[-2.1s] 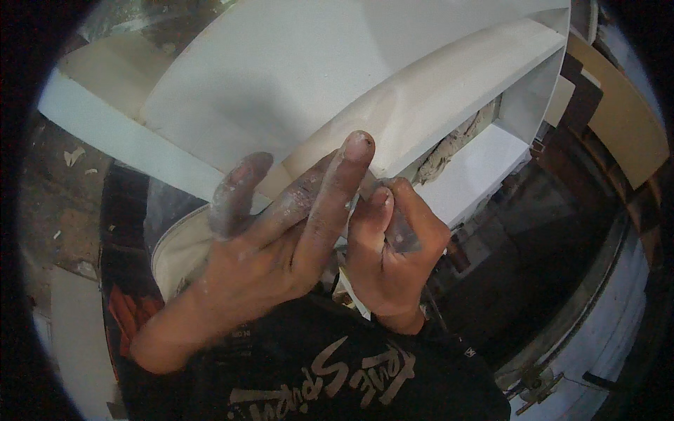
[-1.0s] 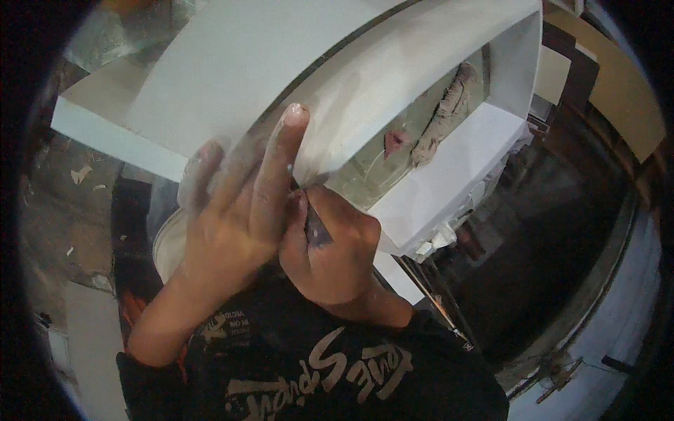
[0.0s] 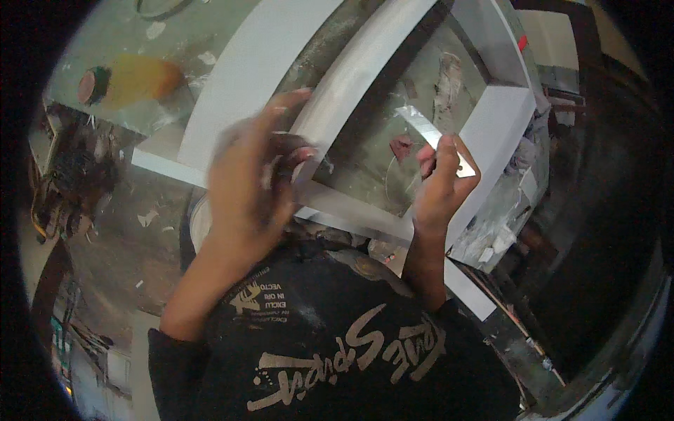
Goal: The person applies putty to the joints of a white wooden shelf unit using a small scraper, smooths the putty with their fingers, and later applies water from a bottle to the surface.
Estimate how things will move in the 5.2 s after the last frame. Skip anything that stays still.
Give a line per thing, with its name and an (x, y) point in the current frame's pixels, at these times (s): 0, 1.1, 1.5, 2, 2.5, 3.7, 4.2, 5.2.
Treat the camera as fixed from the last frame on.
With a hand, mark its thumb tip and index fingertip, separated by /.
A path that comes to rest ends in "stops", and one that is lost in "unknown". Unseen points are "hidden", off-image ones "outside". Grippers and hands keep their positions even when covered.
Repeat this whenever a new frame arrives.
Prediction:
small metal scraper blade: (433, 138) (424, 133) (383, 116) (385, 115) (382, 115) (378, 110) (381, 112) (384, 113)
left hand: (303, 170)/(300, 96) (282, 175)/(269, 128) (277, 169)/(282, 130) (276, 170)/(280, 131) (277, 166)/(281, 135) (312, 197)/(297, 135) (316, 138)/(305, 99) (305, 166)/(305, 95)
right hand: (447, 138)/(427, 151) (425, 131)/(411, 135) (384, 113)/(380, 128) (388, 111)/(388, 128) (382, 109)/(381, 125) (380, 107)/(381, 116) (382, 107)/(381, 120) (384, 110)/(385, 125)

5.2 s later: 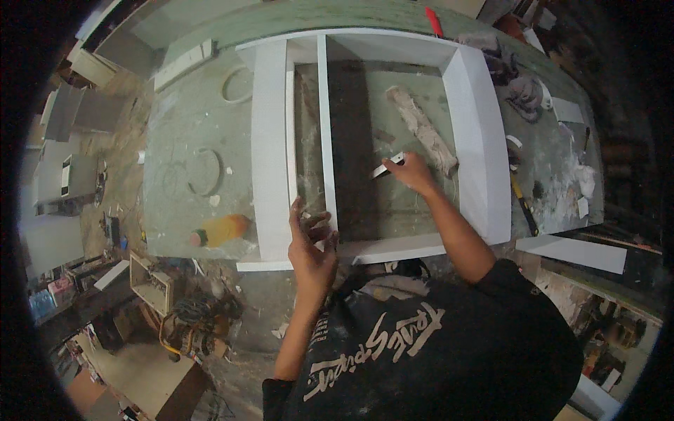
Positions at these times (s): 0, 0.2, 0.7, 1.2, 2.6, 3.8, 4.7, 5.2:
small metal scraper blade: (388, 164) (382, 165) (372, 154) (377, 162) (406, 171) (388, 162) (382, 165) (381, 166)
left hand: (332, 235)/(300, 200) (321, 232)/(292, 200) (281, 214)/(272, 189) (317, 253)/(298, 224) (346, 257)/(316, 231) (291, 215)/(277, 200) (323, 182)/(308, 165) (335, 137)/(311, 123)
right hand: (385, 163)/(397, 172) (380, 161)/(393, 170) (369, 159)/(379, 157) (370, 159)/(377, 166) (409, 162)/(417, 170) (388, 155)/(400, 158) (384, 158)/(394, 161) (384, 159)/(394, 160)

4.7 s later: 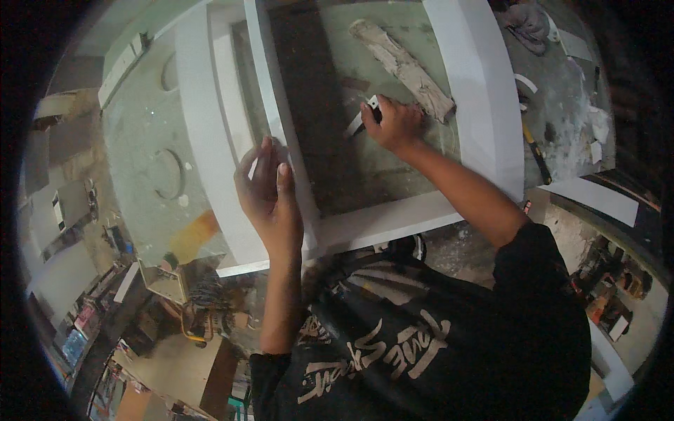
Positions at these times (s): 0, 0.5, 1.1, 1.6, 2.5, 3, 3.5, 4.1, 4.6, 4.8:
left hand: (282, 165)/(260, 148) (285, 105)/(254, 93) (289, 25)/(243, 21) outside (273, 79)/(263, 75) (319, 223)/(286, 198) (311, 238)/(286, 217) (303, 223)/(279, 215) (293, 228)/(280, 222) (294, 227)/(282, 217)

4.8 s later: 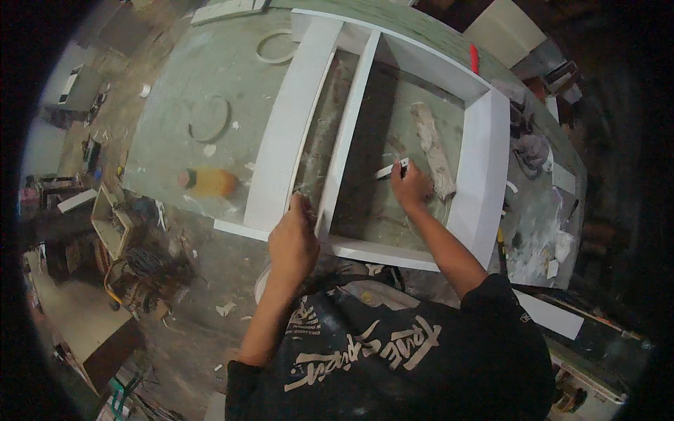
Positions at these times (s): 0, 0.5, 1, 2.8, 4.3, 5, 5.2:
small metal scraper blade: (392, 168) (391, 168) (394, 169) (344, 148) (328, 223) (366, 91) (368, 46)
left hand: (307, 221)/(305, 207) (314, 223)/(309, 200) (341, 240)/(314, 199) (313, 256)/(296, 217) (318, 254)/(306, 232) (345, 242)/(321, 202) (361, 237)/(324, 189)
right hand: (396, 161)/(405, 169) (395, 163)/(404, 168) (398, 162)/(407, 170) (343, 136)/(355, 148) (326, 222)/(345, 235) (371, 86)/(388, 97) (369, 39)/(390, 50)

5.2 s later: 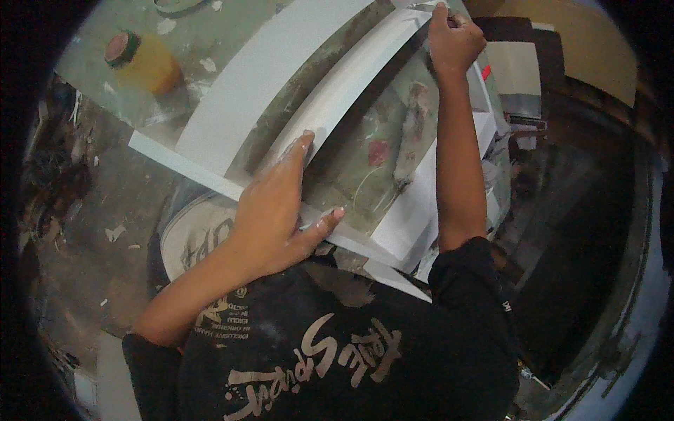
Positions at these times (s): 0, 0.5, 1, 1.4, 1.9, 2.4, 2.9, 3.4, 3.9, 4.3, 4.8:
small metal scraper blade: (432, 9) outside (432, 1) (424, 6) (415, 16) (397, 36) (360, 77) (329, 115) (306, 154) (284, 181) (279, 185)
left hand: (331, 212)/(308, 134) (349, 190)/(323, 112) (401, 112)/(363, 54) (388, 112)/(360, 56) (333, 165)/(330, 110) (209, 146)/(203, 119) (208, 148)/(207, 120) stops
right hand: (442, 5)/(449, 28) outside outside/(448, 7) (426, 5)/(436, 15) (412, 14)/(424, 21) (395, 33)/(408, 42) (363, 73)/(376, 86) (335, 111)/(348, 127) (306, 154)/(318, 174) (285, 179)/(299, 197) (286, 180)/(300, 198)

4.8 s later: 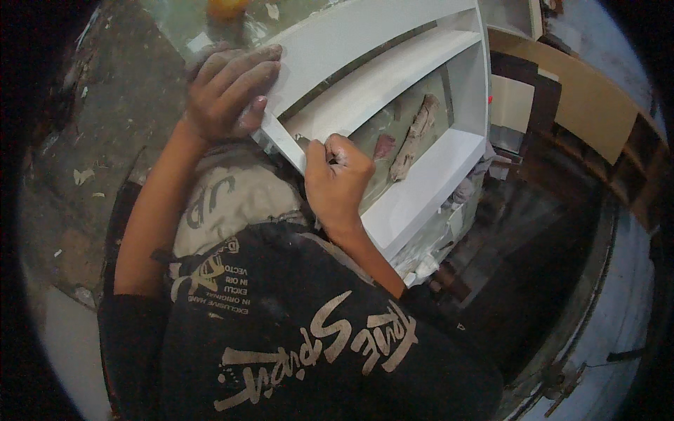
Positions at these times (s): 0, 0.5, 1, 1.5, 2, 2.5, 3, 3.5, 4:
small metal scraper blade: (311, 147) (350, 122) (465, 61) (454, 40) (463, 35) (471, 33) (446, 94) (421, 88) (418, 89)
left hand: (260, 89)/(273, 64) (271, 128)/(289, 111) (367, 175)/(363, 106) (419, 119)/(421, 63) (416, 118)/(426, 71) (416, 117)/(423, 72) (464, 85)/(453, 47) (466, 55)/(464, 30) (417, 51)/(439, 32)
right hand: (319, 144)/(327, 165) (370, 123)/(356, 146) (463, 64)/(464, 68) (466, 49)/(458, 40) (474, 45)/(469, 40) (483, 37)/(479, 33) (446, 94)/(445, 96) (420, 99)/(422, 99) (416, 93)/(419, 95)

